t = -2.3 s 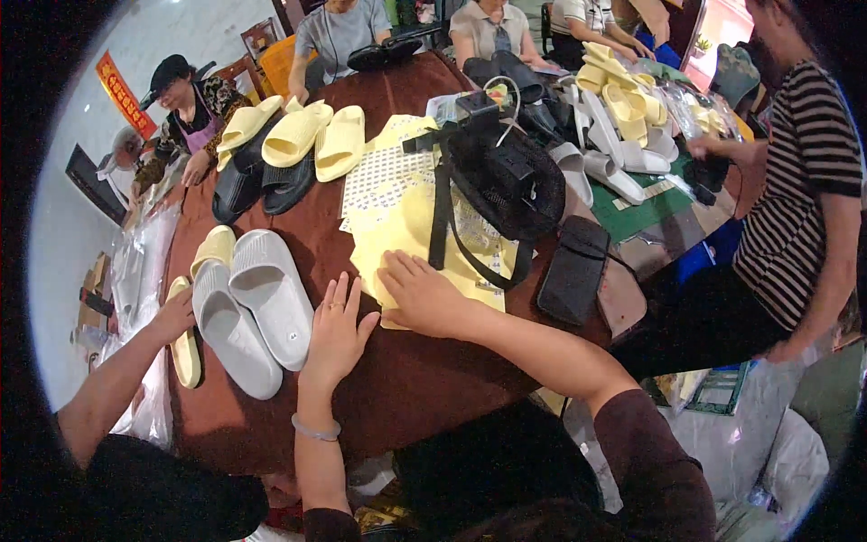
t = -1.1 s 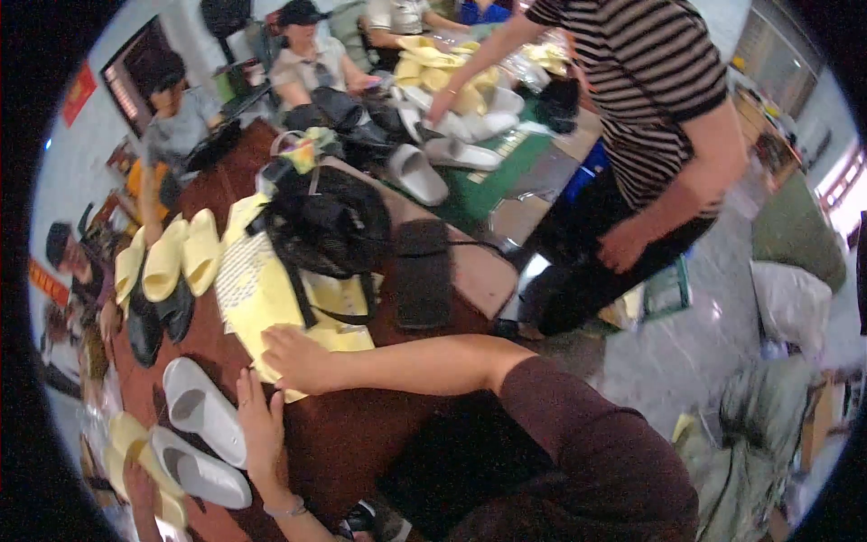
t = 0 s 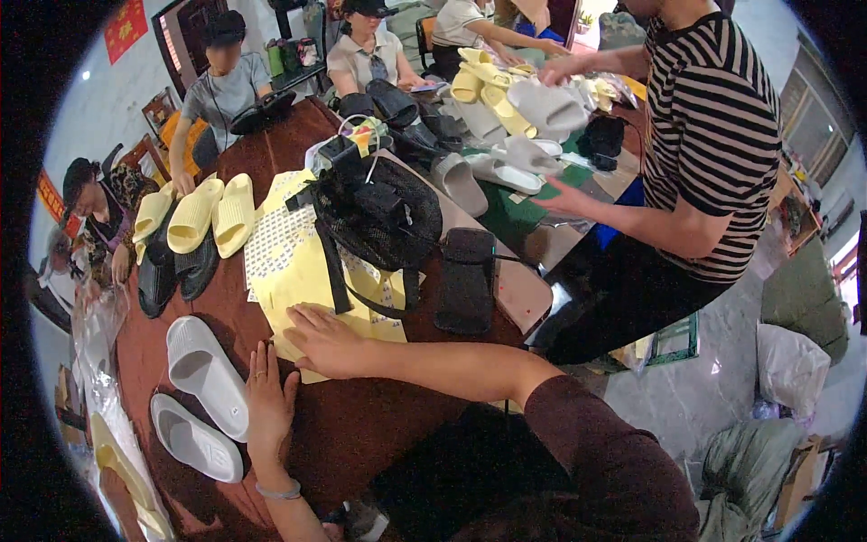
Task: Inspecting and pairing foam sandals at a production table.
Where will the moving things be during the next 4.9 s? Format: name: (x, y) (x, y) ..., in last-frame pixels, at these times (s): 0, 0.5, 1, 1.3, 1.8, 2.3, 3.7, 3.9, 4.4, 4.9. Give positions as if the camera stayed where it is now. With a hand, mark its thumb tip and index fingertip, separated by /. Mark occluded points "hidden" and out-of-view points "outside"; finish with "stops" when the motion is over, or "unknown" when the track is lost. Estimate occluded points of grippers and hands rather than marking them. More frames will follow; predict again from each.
yellow size sticker sheet: (301, 293) (301, 293) (301, 293) (301, 293) (301, 293) (301, 293) (298, 298) (304, 299) (418, 161) (349, 235)
right hand: (300, 364)/(288, 329) (301, 363)/(289, 330) (302, 362)/(290, 331) (301, 364)/(288, 331) (301, 367)/(286, 332) (300, 368)/(287, 334) (297, 364)/(287, 339) (297, 344)/(287, 325) (474, 171)/(460, 161) (374, 311)/(358, 294)

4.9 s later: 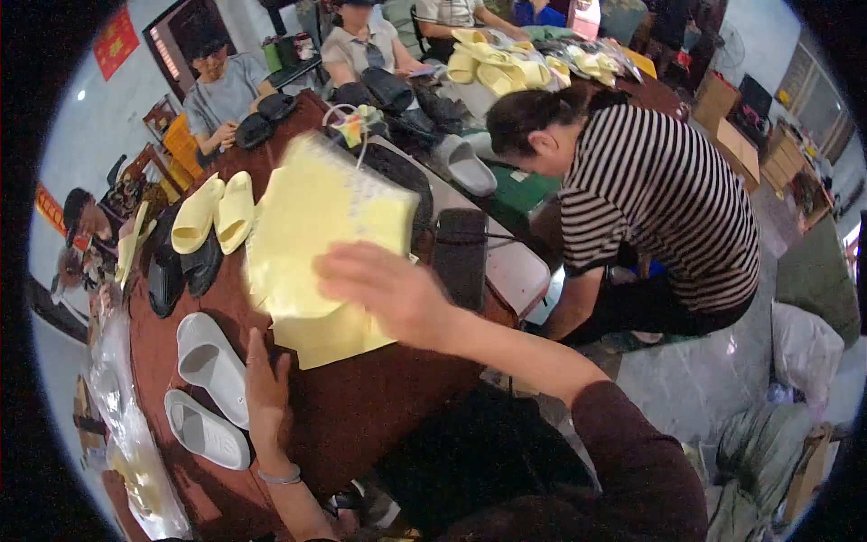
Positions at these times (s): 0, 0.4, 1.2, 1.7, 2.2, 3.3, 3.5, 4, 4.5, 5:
pair of light gray foam sandals: (211, 393) (211, 393) (211, 393) (211, 393) (211, 393) (193, 425) (194, 414) (181, 413) (184, 407) (184, 407)
yellow size sticker sheet: (329, 224) (298, 302) (300, 304) (298, 294) (299, 291) (294, 299) stops
left hand: (284, 355)/(265, 327) (240, 349)/(227, 328) (302, 357)/(294, 329) (308, 358)/(304, 331) (320, 366)/(313, 334) (226, 372)/(211, 359) (220, 378)/(188, 381) (203, 382)/(184, 381) (301, 356)/(292, 324) (324, 391)/(313, 360)
right hand: (360, 295)/(342, 280) (300, 348)/(301, 336) (311, 318)/(328, 307) (327, 316)/(334, 295) (321, 311)/(329, 292) (314, 335)/(306, 314) (318, 332)/(310, 312) (307, 340)/(306, 323) (395, 461)/(362, 446) (584, 378)/(578, 388)

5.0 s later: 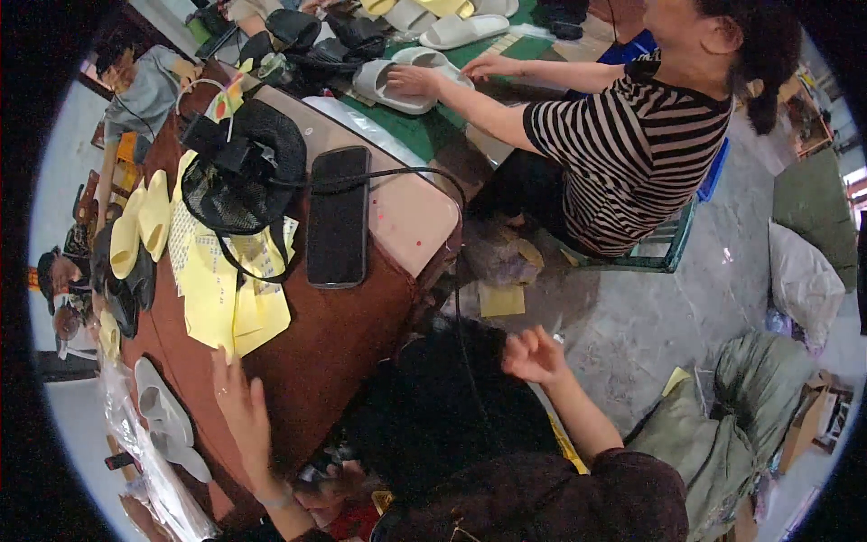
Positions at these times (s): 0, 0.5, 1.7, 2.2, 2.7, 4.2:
pair of light gray foam sandals: (412, 79) (412, 79) (412, 79) (412, 79) (425, 122) (201, 367)
left hand: (251, 383)/(233, 355) (269, 407)/(256, 388) (279, 406)/(267, 389) (282, 403)/(269, 387) (282, 403)/(271, 389) (232, 477)/(197, 460)
right hand: (534, 332)/(525, 346) (492, 303)/(485, 307) (468, 184)/(473, 162) (483, 132)/(484, 108) (443, 131)/(445, 118) (183, 390)/(166, 360)

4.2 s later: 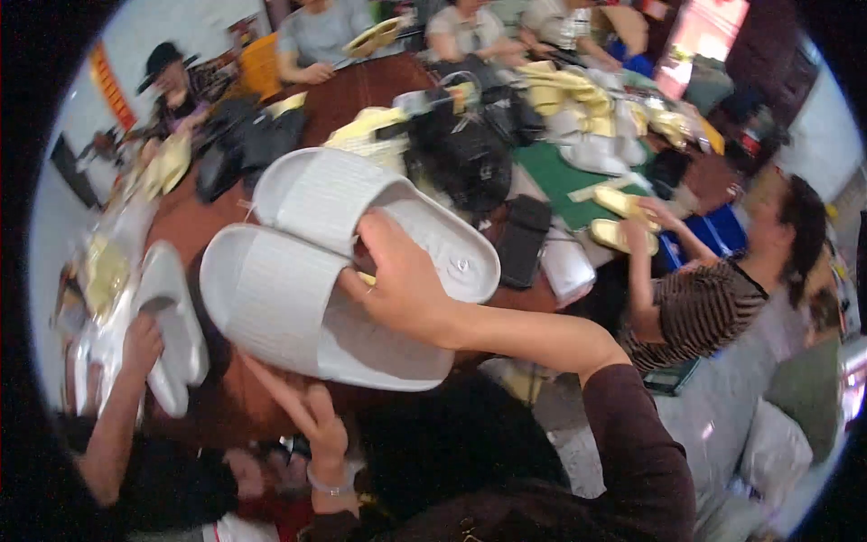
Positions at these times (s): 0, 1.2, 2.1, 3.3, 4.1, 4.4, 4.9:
pair of light gray foam sandals: (345, 268) (332, 307) (331, 306) (295, 303) (294, 308) (293, 309) (300, 302)
left hand: (304, 384)/(249, 346) (312, 283)/(295, 236) (310, 282)/(295, 238) (322, 277)/(300, 236) stops
right hand: (340, 268)/(350, 231) (339, 278)/(349, 275) (344, 287)/(351, 282) (396, 311)/(396, 303) stops

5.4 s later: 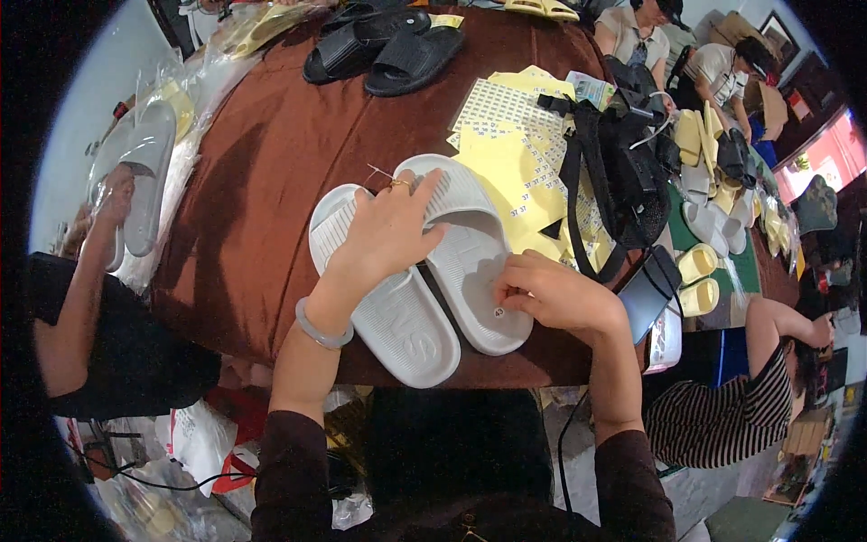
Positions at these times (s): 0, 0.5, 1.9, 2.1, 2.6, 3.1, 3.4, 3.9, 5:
pair of light gray foam sandals: (421, 267) (435, 264) (447, 267) (445, 266) (448, 267) (424, 266) stops
right hand: (508, 307)/(506, 299) (502, 313)/(499, 301) (493, 314)/(485, 298) (493, 315)/(485, 297) (495, 314)/(493, 304) (508, 320)/(507, 310) (509, 318)/(507, 307) (512, 314)/(509, 306) (507, 311)/(499, 295)

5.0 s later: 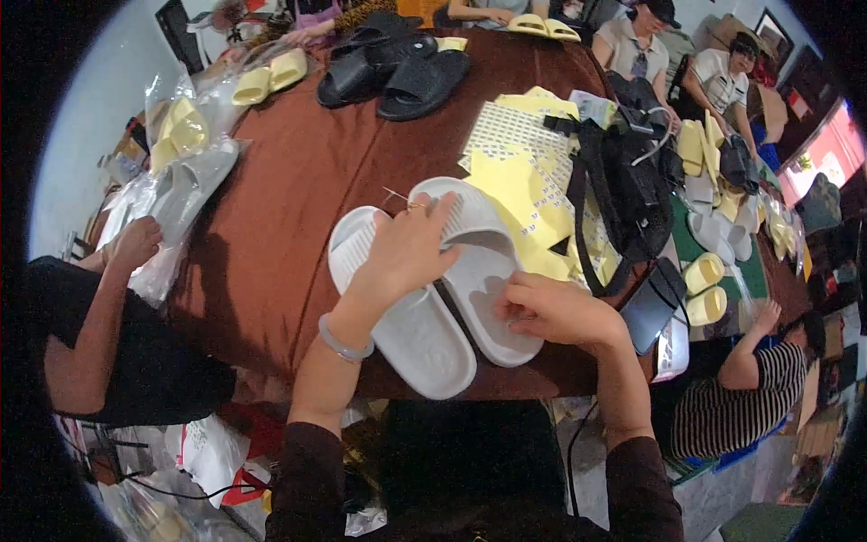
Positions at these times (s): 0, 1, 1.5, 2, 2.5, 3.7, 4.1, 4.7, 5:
pair of light gray foam sandals: (436, 285) (432, 287) (297, 181) (291, 185) stops
pair of yellow foam sandals: (706, 289) (706, 289) (706, 289) (706, 289) (706, 289) (684, 306) (685, 310) (781, 219) (763, 128)
left hand: (452, 250)/(445, 197) (439, 253)/(444, 204) (297, 182)/(318, 128) (482, 261)/(497, 226) (500, 272)/(504, 235) (500, 278)/(500, 239) (511, 274)/(507, 238) (528, 266)/(521, 216) (556, 267)/(536, 201)
right hand: (518, 328)/(510, 313) (528, 268)/(523, 244) (512, 264)/(506, 241) (505, 262)/(506, 241) (584, 254)/(588, 231) (644, 350)/(651, 345) (670, 340)/(677, 335) (789, 281)/(803, 273) (815, 286)/(841, 312)

